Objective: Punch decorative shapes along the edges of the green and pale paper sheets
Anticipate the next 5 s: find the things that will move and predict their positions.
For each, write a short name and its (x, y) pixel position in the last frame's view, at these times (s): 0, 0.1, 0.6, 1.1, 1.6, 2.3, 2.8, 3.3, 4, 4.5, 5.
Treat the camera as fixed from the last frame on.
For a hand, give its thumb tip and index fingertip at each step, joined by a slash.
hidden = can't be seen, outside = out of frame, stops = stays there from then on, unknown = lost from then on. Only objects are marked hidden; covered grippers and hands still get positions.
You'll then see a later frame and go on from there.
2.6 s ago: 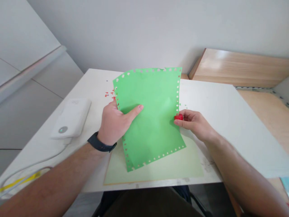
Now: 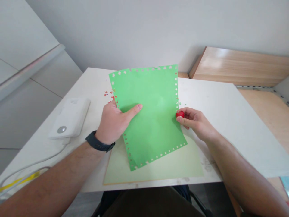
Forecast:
right hand: (176, 118)/(177, 116) (177, 118)/(177, 116) (178, 117)/(178, 117) (178, 118)/(178, 118) (178, 118)/(178, 118) (179, 122)/(178, 121) (180, 118)/(175, 116) (179, 116)/(176, 118) (179, 115)/(176, 118) (180, 114)/(177, 116) (182, 113)/(177, 112)

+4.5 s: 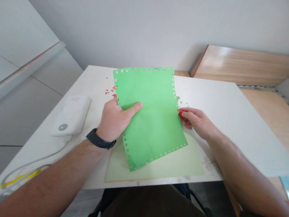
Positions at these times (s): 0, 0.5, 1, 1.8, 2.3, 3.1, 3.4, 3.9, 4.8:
small red craft punch: (182, 114) (184, 112) (187, 112) (187, 113) (188, 114) (188, 115) (188, 114) (189, 113) (189, 111)
right hand: (181, 113)/(178, 115) (183, 112)/(178, 111) (184, 113)/(181, 114) (182, 115)/(181, 116) (182, 116)/(181, 115) (182, 116)/(182, 116) (183, 115)/(183, 116) (182, 114)/(183, 116) (188, 103)/(186, 109)

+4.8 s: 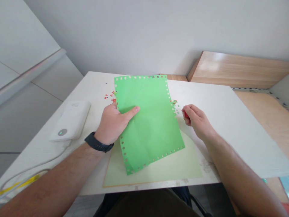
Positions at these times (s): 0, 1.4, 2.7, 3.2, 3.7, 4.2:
small red craft punch: (186, 115) (180, 115) stops
right hand: (185, 107)/(183, 113) (181, 115)/(178, 112) (181, 115)/(177, 114) (181, 115)/(178, 113) (180, 117)/(177, 113) (180, 118)/(176, 114)

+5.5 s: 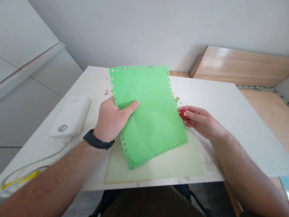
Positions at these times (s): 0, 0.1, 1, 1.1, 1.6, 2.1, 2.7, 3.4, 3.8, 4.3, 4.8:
right hand: (185, 112)/(180, 110) (184, 113)/(179, 110) (182, 115)/(178, 112) (181, 117)/(177, 111) (181, 120)/(177, 115) (180, 120)/(178, 116) (180, 120)/(178, 118) (178, 121)/(178, 118) stops

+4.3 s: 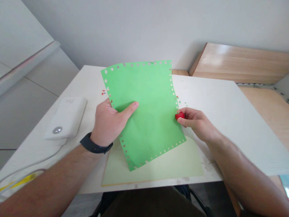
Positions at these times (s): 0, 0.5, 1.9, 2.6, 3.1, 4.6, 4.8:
small red craft punch: (180, 116) (180, 116) (180, 113) (179, 114) (180, 115) (189, 114) (190, 114)
right hand: (177, 119)/(178, 118) (176, 119)/(178, 118) (179, 116)/(177, 115) (178, 118)/(176, 115) (178, 119)/(176, 115) (179, 114)/(177, 114) (180, 113)/(181, 116)

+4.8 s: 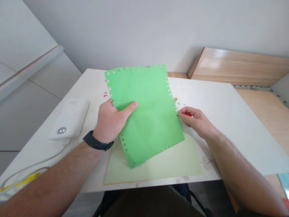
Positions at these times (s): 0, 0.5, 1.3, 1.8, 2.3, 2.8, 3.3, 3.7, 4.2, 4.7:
green paper sheet with punched edges: (143, 112) (142, 110) (144, 112) (146, 116) (145, 116) (144, 116) (144, 115) (144, 116) stops
small red craft punch: (188, 115) (188, 114) (186, 114) (187, 110) (186, 113) (187, 112) (185, 113) (187, 111) (183, 113) (182, 113)
right hand: (178, 114)/(180, 117) (178, 113)/(179, 117) (177, 114)/(177, 115) (181, 109)/(177, 107) (182, 114)/(177, 112) (181, 112)/(177, 106) (178, 113)/(175, 108) (182, 111)/(179, 104) (176, 113)/(173, 106) (175, 114)/(171, 105)

